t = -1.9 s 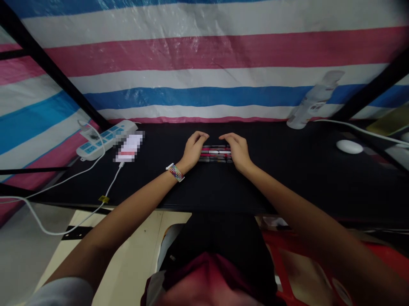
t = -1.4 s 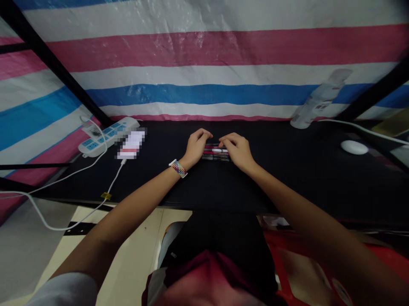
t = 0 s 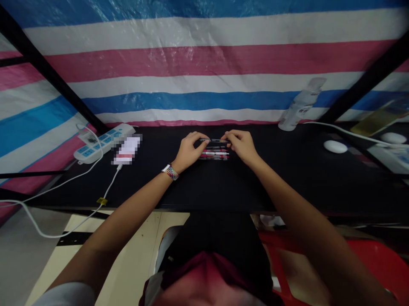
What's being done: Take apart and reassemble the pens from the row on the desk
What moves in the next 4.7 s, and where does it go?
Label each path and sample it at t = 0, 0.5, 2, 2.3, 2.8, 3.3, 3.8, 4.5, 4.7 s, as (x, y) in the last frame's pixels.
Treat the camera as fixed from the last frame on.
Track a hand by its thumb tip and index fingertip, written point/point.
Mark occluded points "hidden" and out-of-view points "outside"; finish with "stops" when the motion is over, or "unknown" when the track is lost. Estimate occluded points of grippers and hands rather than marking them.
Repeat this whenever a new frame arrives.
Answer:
clear pen with black grip: (216, 141) (213, 137) (213, 132) (218, 129) (220, 129) (220, 129) (213, 135) (210, 135) (209, 134)
left hand: (208, 140)/(209, 141) (203, 137)/(204, 138) (200, 132)/(197, 135) (194, 131)/(195, 129) (193, 125)/(193, 135) (192, 123)/(193, 137) (200, 129)/(198, 142) (202, 135)/(199, 125) (200, 136)/(200, 128)
right hand: (224, 132)/(221, 139) (221, 132)/(222, 134) (227, 129)/(227, 130) (231, 127)/(230, 129) (234, 127)/(233, 128) (234, 128)/(233, 127) (227, 132)/(226, 131) stops

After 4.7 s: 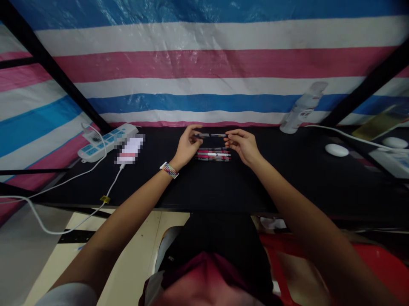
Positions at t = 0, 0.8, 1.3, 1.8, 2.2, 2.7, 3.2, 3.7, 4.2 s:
left hand: (203, 137)/(202, 129) (205, 137)/(205, 136) (205, 138)/(204, 133) (207, 136)/(206, 134) stops
right hand: (226, 135)/(226, 134) (226, 136)/(226, 134) (233, 132)/(224, 130) (234, 131)/(227, 130) (235, 131)/(227, 130) (237, 130)/(229, 126) (236, 130)/(227, 128) (237, 127)/(228, 128) (225, 139)/(220, 138)

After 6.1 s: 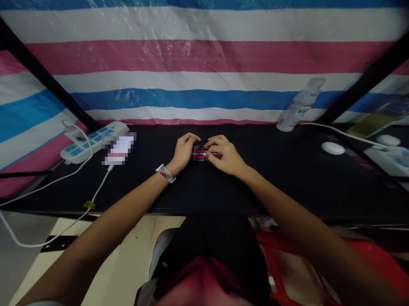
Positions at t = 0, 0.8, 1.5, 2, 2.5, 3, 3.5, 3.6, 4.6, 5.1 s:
clear pen with black grip: (202, 161) (207, 162) (212, 135) (211, 134) (212, 132) (211, 132) (213, 128) (214, 128) (220, 129) (219, 128)
left hand: (195, 137)/(200, 141) (202, 140)/(203, 144) (204, 139)/(205, 137) (201, 135)/(200, 143) (200, 133)/(198, 139) (198, 129)/(194, 144) (191, 125)/(187, 135) (190, 126)/(188, 133) (191, 130)/(188, 129) (190, 129)/(189, 130)
right hand: (208, 152)/(206, 159) (207, 165)/(206, 165) (222, 132)/(219, 134) (217, 133)/(216, 134) (220, 130)/(220, 131) (221, 130)/(221, 131) (228, 127)/(228, 128) (229, 127)/(228, 128) (232, 129)/(231, 129) (233, 129)/(231, 128)

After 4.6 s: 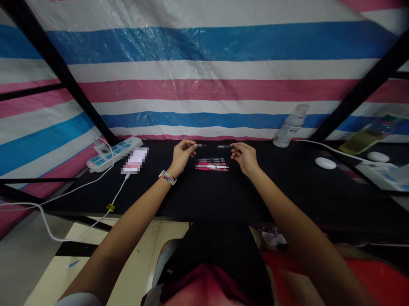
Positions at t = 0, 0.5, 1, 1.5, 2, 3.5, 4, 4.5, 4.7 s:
clear pen with black grip: (221, 146) (221, 145) (212, 151) (212, 150) (210, 150) (216, 150) stops
left hand: (197, 145)/(195, 145) (197, 145)/(196, 146) (202, 147)/(200, 148) (204, 149)/(203, 145) (206, 153)/(204, 143) (208, 155)/(208, 152) stops
right hand: (233, 145)/(232, 145) (233, 145)/(232, 144) (222, 149)/(221, 150) (222, 147)/(222, 149) (222, 147)/(222, 149) (229, 145)/(221, 144) (231, 145)/(223, 144) stops

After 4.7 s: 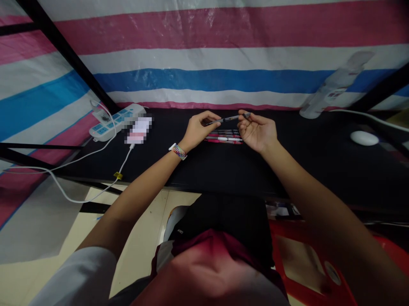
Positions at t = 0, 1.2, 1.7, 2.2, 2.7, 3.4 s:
clear pen with black grip: (229, 118) (231, 118) (232, 118) (229, 116) (225, 123) (224, 128)
left hand: (221, 124)/(220, 120) (222, 123)/(221, 120) (222, 123)/(221, 120) (220, 118)/(219, 121) (213, 125)/(214, 123) (211, 123)/(214, 121)
right hand: (247, 111)/(241, 111) (250, 109)/(241, 108) (253, 109)/(243, 108) (249, 107)/(243, 108) (238, 122)/(235, 122) (237, 124)/(233, 124)

